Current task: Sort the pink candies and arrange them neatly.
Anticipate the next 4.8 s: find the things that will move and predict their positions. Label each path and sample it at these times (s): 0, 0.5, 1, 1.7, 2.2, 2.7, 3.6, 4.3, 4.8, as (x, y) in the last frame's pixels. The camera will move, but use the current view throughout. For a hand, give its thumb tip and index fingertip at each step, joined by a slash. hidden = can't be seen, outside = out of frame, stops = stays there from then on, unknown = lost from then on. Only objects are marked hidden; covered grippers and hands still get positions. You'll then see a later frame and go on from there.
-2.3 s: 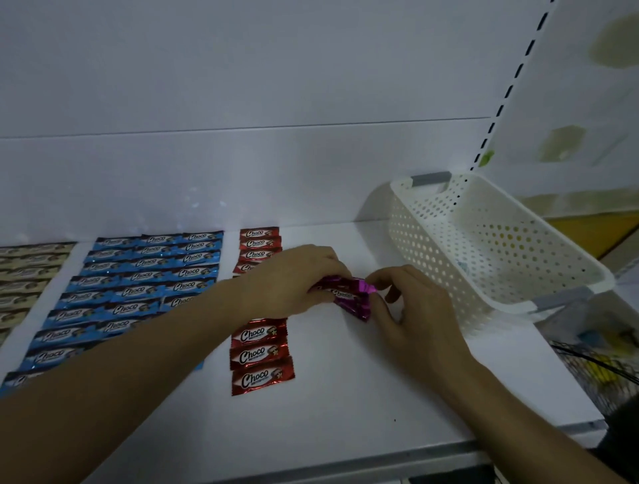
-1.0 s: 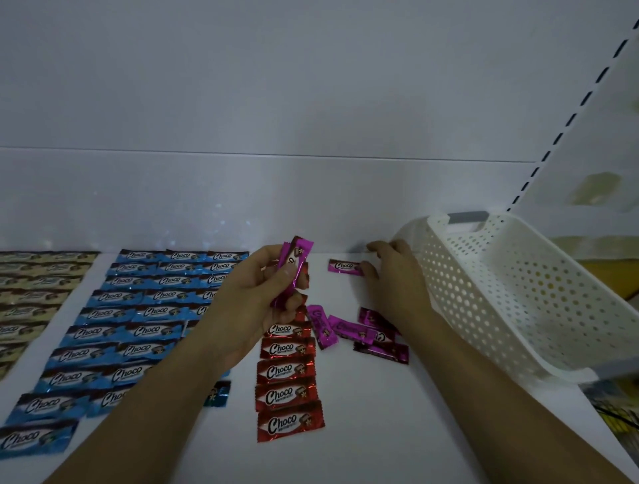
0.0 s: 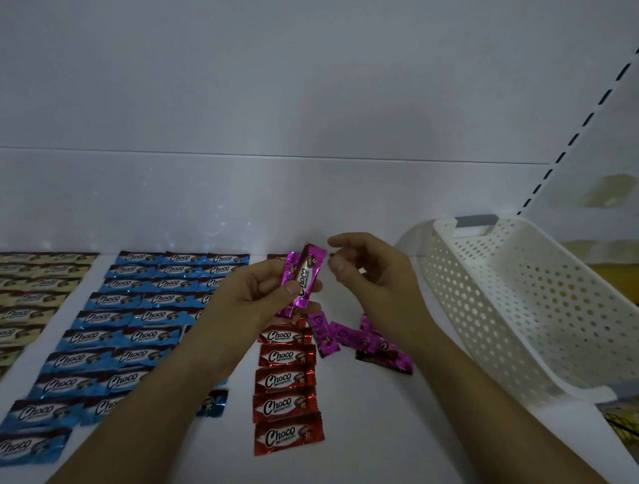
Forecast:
pink Choco candy: (309, 271) (343, 266) (347, 281) (345, 272) (351, 270) stops
pink Choco candy: (290, 274) (295, 284) (292, 279) (276, 267) (258, 277) (267, 289) (346, 267) (355, 282) (353, 282)
pink Choco candy: hidden hidden (282, 274) (265, 265) hidden hidden (290, 291) (304, 293) (296, 286)
pink Choco candy: (323, 334) (323, 334) (323, 334) (323, 334) (337, 323) stops
left hand: (295, 286)/(311, 271) (294, 294)/(307, 279) (290, 287)/(295, 269) (274, 273)/(276, 256) (264, 283)/(259, 279) (272, 294)/(268, 290) (295, 296)/(298, 280) (307, 297)/(311, 290) (290, 282)/(290, 274)
right hand: (335, 260)/(331, 243) (359, 262)/(360, 254) (361, 283)/(350, 277) (360, 288)/(344, 270) (337, 307)/(326, 294) (321, 310)/(307, 290) (365, 264)/(359, 254) (375, 277)/(374, 271) (378, 292)/(360, 282)

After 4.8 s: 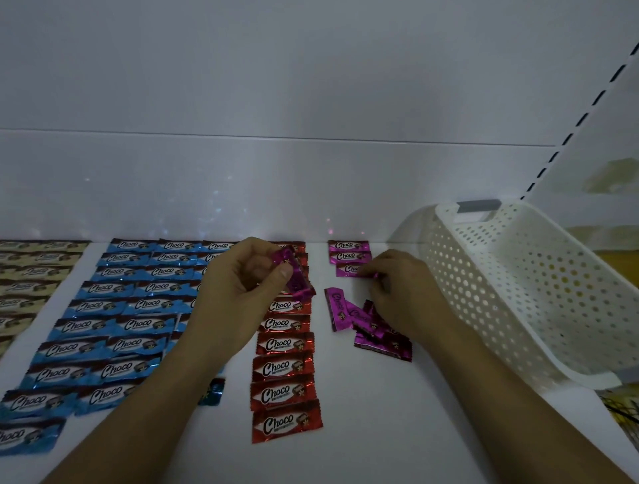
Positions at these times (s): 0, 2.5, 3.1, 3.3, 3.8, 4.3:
pink Choco candy: (294, 272) (351, 283) stops
pink Choco candy: (359, 318) (359, 318) (372, 343) (401, 356) (371, 313) (357, 305)
pink Choco candy: (338, 308) (338, 308) (346, 358) (360, 371) stops
left hand: (286, 268)/(287, 260) (326, 344)/(342, 334) (336, 359)/(354, 348) (340, 374)/(363, 367) (343, 354)/(354, 342) (319, 321)/(329, 294)
right hand: (377, 279)/(359, 269) (365, 285)/(359, 279) (374, 351)/(370, 331) (397, 334)/(380, 330) (380, 296)/(375, 290) (377, 307)/(362, 299)

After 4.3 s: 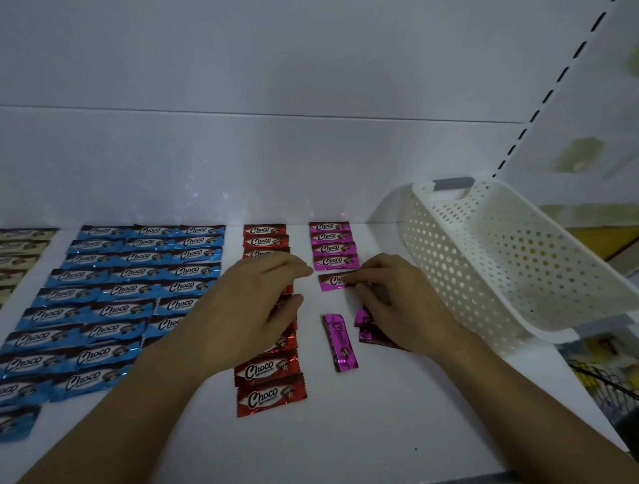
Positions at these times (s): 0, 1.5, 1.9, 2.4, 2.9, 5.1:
pink Choco candy: (339, 342) (346, 293) stops
pink Choco candy: (364, 319) (364, 319) (364, 319) (364, 319) (394, 333) (346, 311)
left hand: (301, 298)/(311, 272) (310, 301)/(322, 292) (319, 315)/(326, 305) (325, 321)/(328, 308) (326, 320)/(327, 309) (321, 315)/(320, 309)
right hand: (358, 284)/(343, 277) (367, 281)/(363, 281) (369, 291)/(369, 287) (360, 296)/(367, 283) (375, 344)/(377, 323) (366, 319)/(362, 313)

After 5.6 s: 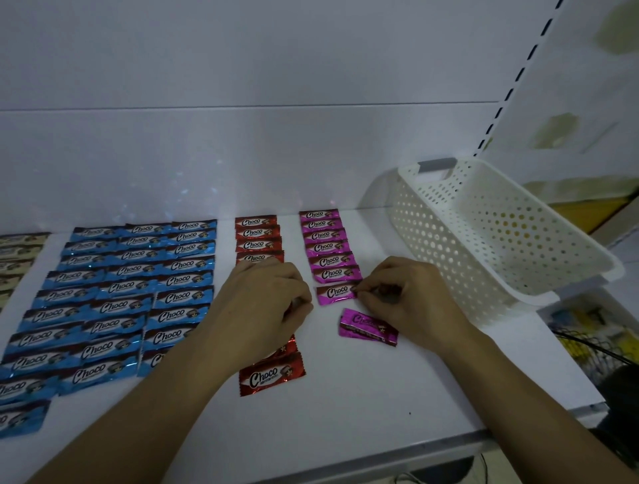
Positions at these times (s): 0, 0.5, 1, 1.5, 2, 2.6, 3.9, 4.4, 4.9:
pink Choco candy: (368, 324) (368, 324) (368, 337) (359, 317) (345, 311) (344, 308) stops
pink Choco candy: (364, 334) (364, 334) (364, 334) (364, 334) (364, 334) (364, 334) (371, 376) (352, 334) (350, 328)
left hand: (311, 307)/(310, 301) (320, 310)/(316, 303) (329, 325)/(333, 316) (320, 310)/(327, 300) (319, 306)/(326, 292) (312, 307)/(319, 294) (322, 312)/(329, 302) (319, 308)/(323, 298) (316, 307)/(323, 291)
right hand: (360, 296)/(355, 290) (367, 342)/(361, 317) (381, 332)/(368, 326) (378, 325)/(374, 313) (371, 313)/(360, 308) (368, 311)/(356, 303) (384, 370)/(368, 373) (362, 338)/(357, 325) (358, 333)/(356, 317)

